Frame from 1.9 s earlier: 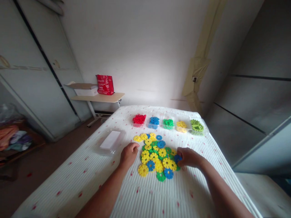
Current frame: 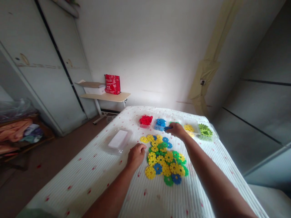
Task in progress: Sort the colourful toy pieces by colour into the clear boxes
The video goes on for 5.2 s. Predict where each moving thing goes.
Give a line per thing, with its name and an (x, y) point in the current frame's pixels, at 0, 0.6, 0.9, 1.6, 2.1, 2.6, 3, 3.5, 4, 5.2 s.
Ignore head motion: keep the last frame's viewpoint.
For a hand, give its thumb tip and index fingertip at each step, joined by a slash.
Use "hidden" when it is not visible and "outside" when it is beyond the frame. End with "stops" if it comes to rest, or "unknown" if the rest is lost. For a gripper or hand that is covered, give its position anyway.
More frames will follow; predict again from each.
green flower-shaped toy piece: (162, 146) (162, 146) (162, 146) (162, 146) (162, 146) (161, 146) (159, 146) (158, 147) (160, 148) (176, 125)
right hand: (167, 132)/(168, 130) (176, 141)/(175, 141) (173, 144)/(170, 143) (168, 146)/(163, 142) (166, 144)/(163, 141) (163, 146)/(159, 141) (161, 146)/(158, 143) (161, 148)/(157, 144) (161, 150)/(157, 146) (177, 126)/(179, 122)

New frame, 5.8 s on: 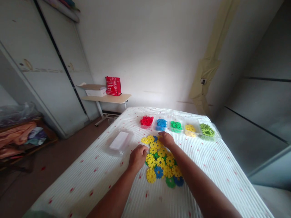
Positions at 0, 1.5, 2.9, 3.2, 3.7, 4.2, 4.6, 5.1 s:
yellow flower-shaped toy piece: (183, 158) (183, 158) (183, 158) (185, 158) (192, 152) hidden hidden hidden
yellow flower-shaped toy piece: (184, 172) (184, 172) (184, 172) (184, 172) (184, 172) (184, 172) (189, 157) (194, 131)
right hand: (161, 138)/(158, 134) (173, 142)/(173, 140) (188, 162)/(183, 154) (184, 162)/(183, 155) (194, 154)/(193, 154) (189, 177)/(183, 172) (190, 160)/(194, 162) (195, 135)/(195, 132)

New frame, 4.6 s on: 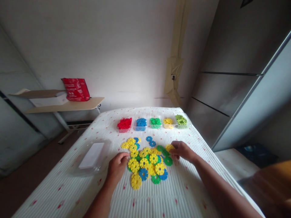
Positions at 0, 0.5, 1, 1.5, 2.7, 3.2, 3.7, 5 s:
blue flower-shaped toy piece: (153, 144) (153, 144) (153, 144) (153, 144) (153, 144) (153, 144) (151, 135) hidden
yellow flower-shaped toy piece: (170, 148) (171, 123) hidden hidden hidden hidden hidden hidden
green flower-shaped toy piece: (166, 153) (166, 153) (166, 153) (167, 151) (159, 118) hidden hidden hidden
right hand: (171, 151)/(174, 152) (172, 127)/(171, 124) (170, 149)/(168, 146) (169, 151)/(168, 149) (160, 121)/(161, 119) (151, 145)/(153, 142) (151, 139)/(148, 137) (138, 143)/(133, 139)

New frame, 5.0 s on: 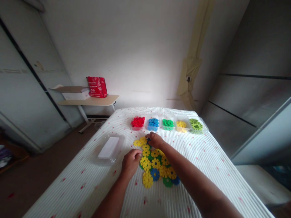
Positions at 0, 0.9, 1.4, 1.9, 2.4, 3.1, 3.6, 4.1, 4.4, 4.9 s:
blue flower-shaped toy piece: (149, 140) (158, 141) (158, 141) (158, 138) hidden hidden hidden hidden hidden hidden
blue flower-shaped toy piece: (149, 146) (149, 146) (149, 146) (149, 146) (148, 146) (154, 122) hidden hidden hidden hidden
left hand: (138, 155)/(141, 154) (146, 155)/(145, 152) (147, 156)/(148, 151) (142, 154)/(144, 155) (140, 153)/(142, 155) (139, 153)/(142, 153) (145, 149)/(139, 141) (166, 147)/(166, 143) (161, 150)/(164, 148) (162, 188)/(163, 166)
right hand: (150, 142)/(145, 138) (157, 147)/(156, 141) (157, 146)/(157, 143) (157, 143)/(155, 137) (147, 149)/(147, 144) (160, 126)/(160, 123) (188, 150)/(185, 151) (187, 148)/(185, 151) stops

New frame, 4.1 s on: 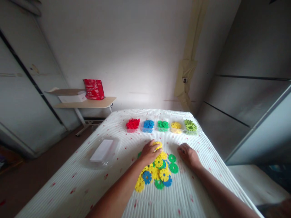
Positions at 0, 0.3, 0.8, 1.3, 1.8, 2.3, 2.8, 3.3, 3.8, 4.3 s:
blue flower-shaped toy piece: hidden hidden hidden hidden hidden (165, 165) (163, 153) (162, 156) stops
left hand: (160, 149)/(159, 145) (154, 152)/(156, 150) (153, 191)/(155, 168) (162, 186)/(165, 167) (162, 185)/(163, 165) (177, 204)/(179, 176) (178, 191)/(176, 165) (148, 169)/(150, 159) (139, 161)/(140, 155) (137, 159)/(138, 153)
right hand: (180, 149)/(178, 152) (180, 149)/(178, 152) (180, 149)/(178, 152) (180, 149)/(178, 152) (180, 149)/(178, 152) (179, 149)/(178, 152) (180, 150)/(178, 152) (179, 149)/(176, 147) (171, 150)/(169, 145) (166, 149)/(164, 146)

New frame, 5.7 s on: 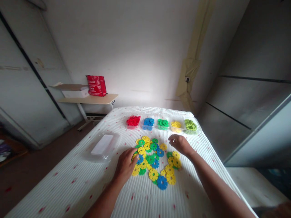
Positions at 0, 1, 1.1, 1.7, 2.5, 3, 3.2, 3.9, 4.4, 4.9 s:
blue flower-shaped toy piece: (160, 153) (160, 153) (160, 153) (160, 153) (160, 153) (163, 153) (163, 153) (149, 121) hidden hidden
blue flower-shaped toy piece: (157, 148) hidden hidden (158, 147) (162, 141) (163, 151) (163, 151) (150, 121) hidden hidden
right hand: (172, 142)/(169, 141) (158, 151)/(158, 143) (155, 151)/(156, 142) (157, 152)/(155, 144) (163, 144)/(162, 138) (164, 156)/(162, 152) (163, 156)/(162, 151) (153, 127)/(153, 125) (183, 149)/(180, 150) (182, 159)/(172, 154)

